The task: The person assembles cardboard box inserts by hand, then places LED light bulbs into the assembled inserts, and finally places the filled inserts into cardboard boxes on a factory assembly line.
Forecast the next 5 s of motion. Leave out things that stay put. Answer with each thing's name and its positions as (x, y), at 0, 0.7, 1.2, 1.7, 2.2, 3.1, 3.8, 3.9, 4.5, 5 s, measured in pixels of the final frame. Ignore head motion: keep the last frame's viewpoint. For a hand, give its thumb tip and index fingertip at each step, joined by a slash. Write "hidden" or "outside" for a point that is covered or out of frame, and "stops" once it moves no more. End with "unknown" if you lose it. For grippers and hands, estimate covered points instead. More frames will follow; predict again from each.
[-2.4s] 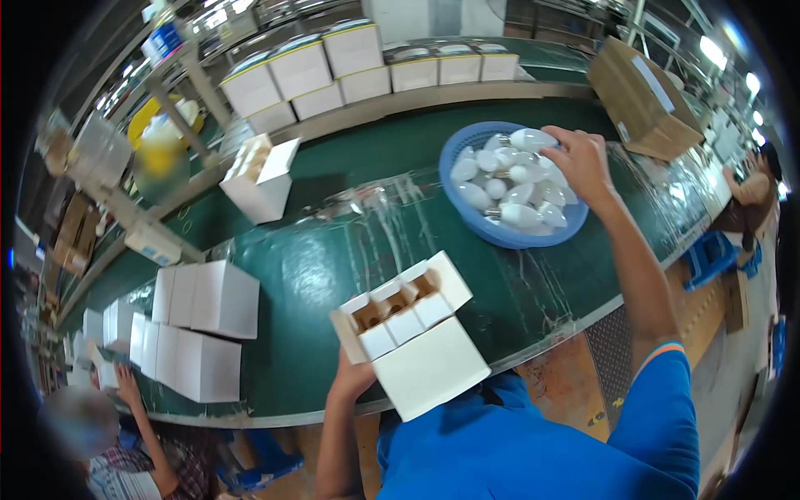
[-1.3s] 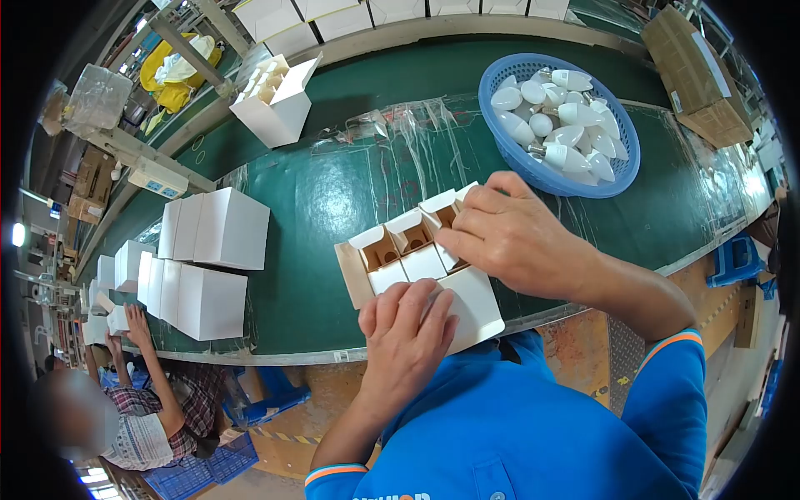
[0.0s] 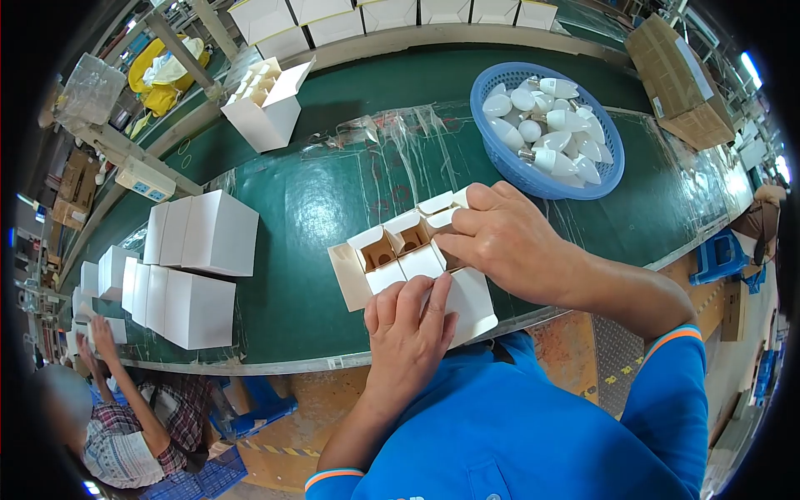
left hand: (446, 318)/(446, 276) (451, 299)/(444, 280) (448, 301)/(445, 275) (446, 305)/(448, 276) (452, 300)/(450, 269) (449, 293)/(450, 266) (445, 300)/(454, 277) (442, 294)/(451, 271) (440, 297)/(447, 279) (432, 314)/(435, 284)
right hand: (463, 255)/(460, 245) (470, 267)/(476, 265) (463, 264)/(468, 263) (463, 267)/(468, 263) (467, 261)/(473, 259) (469, 262)/(472, 257) (465, 260)/(466, 253) (471, 258)/(477, 255) (487, 253)/(485, 243) (571, 190)/(573, 167)

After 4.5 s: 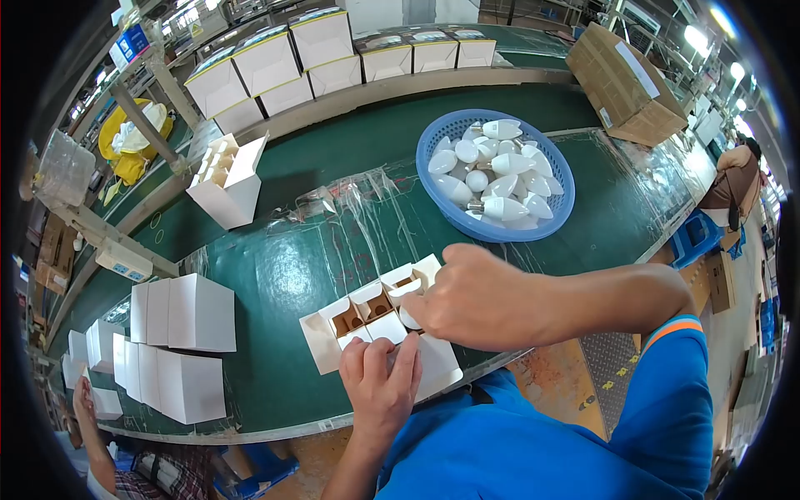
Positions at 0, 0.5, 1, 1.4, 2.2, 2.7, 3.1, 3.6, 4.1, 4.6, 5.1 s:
white carton with open cell inserts: (381, 322) (387, 326) (388, 331) (408, 339) (375, 349) (371, 343) (376, 343) (377, 339) stops
left hand: (409, 357)/(411, 342) (403, 374)/(400, 349) (378, 386)/(369, 360) (385, 375)/(371, 353) (384, 374)/(389, 346) (361, 358)/(364, 336) (366, 360)/(363, 336) (372, 363)/(366, 338) (382, 364)/(373, 338) stops
right hand: (440, 318)/(438, 310) (514, 244)/(514, 221) (392, 354)/(397, 343) (382, 337)/(386, 328) (384, 320)/(378, 319) (413, 358)/(400, 350) (402, 343)/(399, 333) (402, 338)/(405, 327) (410, 333)/(407, 321) (408, 326)/(411, 319) (410, 329)/(416, 321)

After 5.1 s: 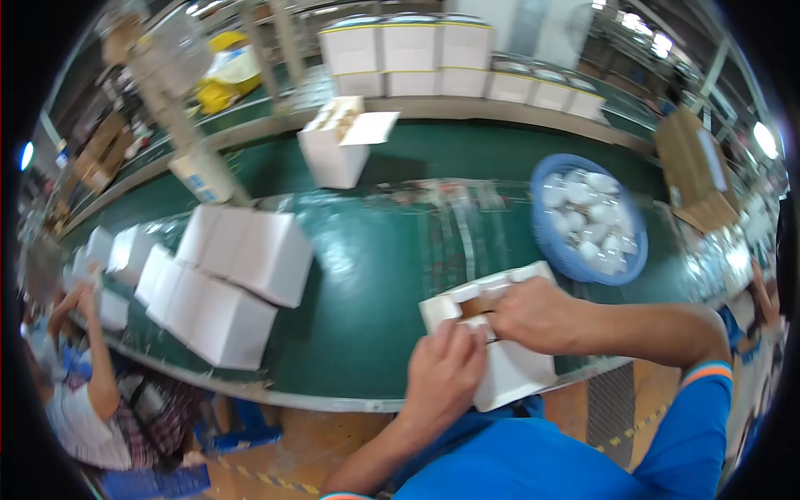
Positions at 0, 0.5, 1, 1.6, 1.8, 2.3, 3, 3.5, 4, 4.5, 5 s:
white carton with open cell inserts: (488, 327) (505, 323) (513, 326) (496, 320) (496, 317) (498, 315) (497, 308) stops
left hand: (474, 355)/(479, 330) (473, 353)/(486, 330) (467, 359)/(400, 301) (489, 363)/(440, 291) (489, 361)/(442, 291) (482, 348)/(439, 290) (464, 342)/(438, 308) (477, 351)/(442, 298) (479, 344)/(444, 304) (471, 348)/(428, 305) (485, 347)/(439, 294)
right hand: (506, 331)/(510, 325) (567, 303)/(563, 295) (548, 322)/(547, 311) (488, 340)/(487, 332) (487, 341)/(486, 331) (477, 340)/(482, 333) (479, 377)/(475, 367) (494, 354)/(497, 341) (478, 344)/(476, 334) (477, 350)/(475, 342) (484, 342)/(486, 335)

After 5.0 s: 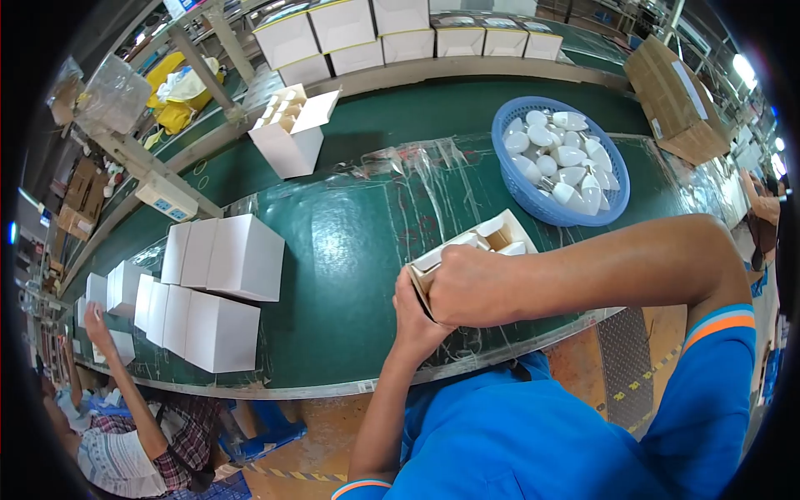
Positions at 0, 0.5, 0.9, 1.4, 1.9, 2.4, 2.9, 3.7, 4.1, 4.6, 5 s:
white carton with open cell inserts: (469, 265) (455, 278) (454, 278) (463, 283) (365, 117) (321, 114) (286, 119) (286, 129) stops
white LED candle bulb: hidden (449, 296) (589, 133) (569, 120) stops
white carton with six closed inner boxes: (246, 256) (246, 256) (246, 256) (246, 256) (246, 256) (246, 256) (246, 256) (248, 256) (291, 245) (450, 268) (460, 266)
left hand: (467, 310)/(410, 263) (468, 318)/(420, 266) (461, 322)/(435, 289) (458, 323)/(421, 273) (390, 150)/(329, 144) (344, 140)/(290, 142) (315, 143)/(258, 149) (260, 276)/(210, 264) (313, 278)/(248, 240) (472, 343)/(404, 290) (464, 308)/(429, 230)
right hand: (457, 306)/(459, 298) (488, 291)/(470, 275) (597, 142)/(602, 130) (572, 256)/(569, 246) (542, 312)/(536, 306) (544, 311)/(538, 307) (542, 310)/(532, 302) (544, 305)/(538, 298) (538, 310)/(531, 303) (473, 272)/(461, 233) (478, 277)/(457, 235)

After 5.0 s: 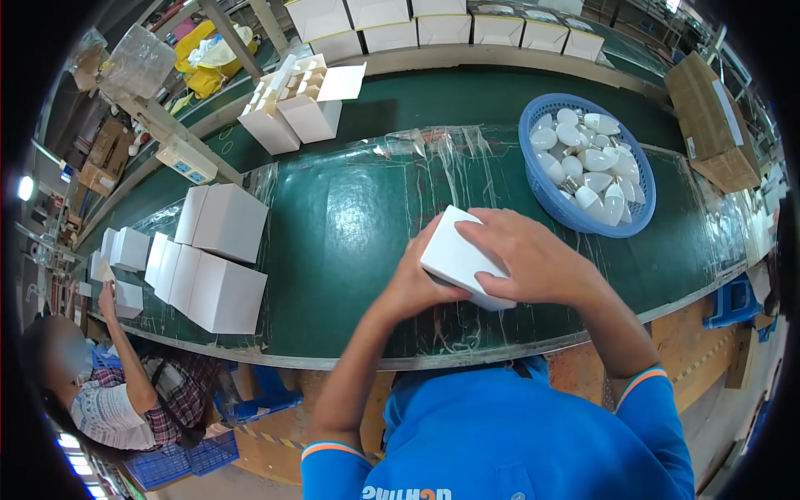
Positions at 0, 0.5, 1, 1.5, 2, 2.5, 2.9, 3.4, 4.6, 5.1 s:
white carton with six closed inner boxes: (469, 257) (479, 268) (473, 278) (478, 278) (479, 270) (472, 269) (466, 275) (482, 253) (456, 281) (464, 287)
left hand: (467, 301)/(442, 217) (456, 310)/(433, 220) (472, 325)/(434, 249) (466, 325)/(431, 245) (440, 224)/(446, 219) (402, 233)/(417, 234) (483, 359)/(499, 348) (399, 310)/(400, 279) (450, 311)/(428, 231) (463, 345)/(421, 247)
right hand: (483, 272)/(467, 226) (504, 296)/(472, 251) (496, 295)/(470, 260) (490, 256)/(451, 227) (528, 325)/(503, 314) (549, 267)/(535, 246) (437, 221)/(421, 204) (494, 320)/(487, 294) (503, 315)/(516, 285) (522, 277)/(525, 257)

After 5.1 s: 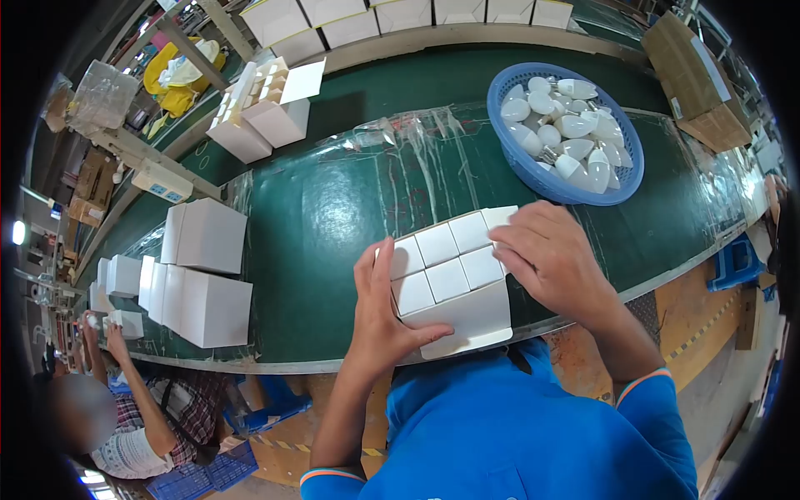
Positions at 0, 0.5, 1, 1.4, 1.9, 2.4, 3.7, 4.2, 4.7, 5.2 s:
left hand: (449, 335)/(390, 239) (456, 328)/(375, 246) (446, 316)/(375, 250) (447, 315)/(375, 250) (449, 314)/(377, 251) (451, 310)/(383, 251) (454, 315)/(383, 249) (452, 314)/(383, 251) (454, 313)/(384, 251) (455, 314)/(394, 250)
right hand: (501, 259)/(500, 236) (482, 238)/(470, 225) (484, 240)/(475, 230) (486, 247)/(479, 234) (479, 231)/(474, 221) (455, 253)/(448, 242) (448, 255)/(445, 241) (453, 258)/(450, 244) (446, 248)/(441, 234) (419, 277)/(412, 262)

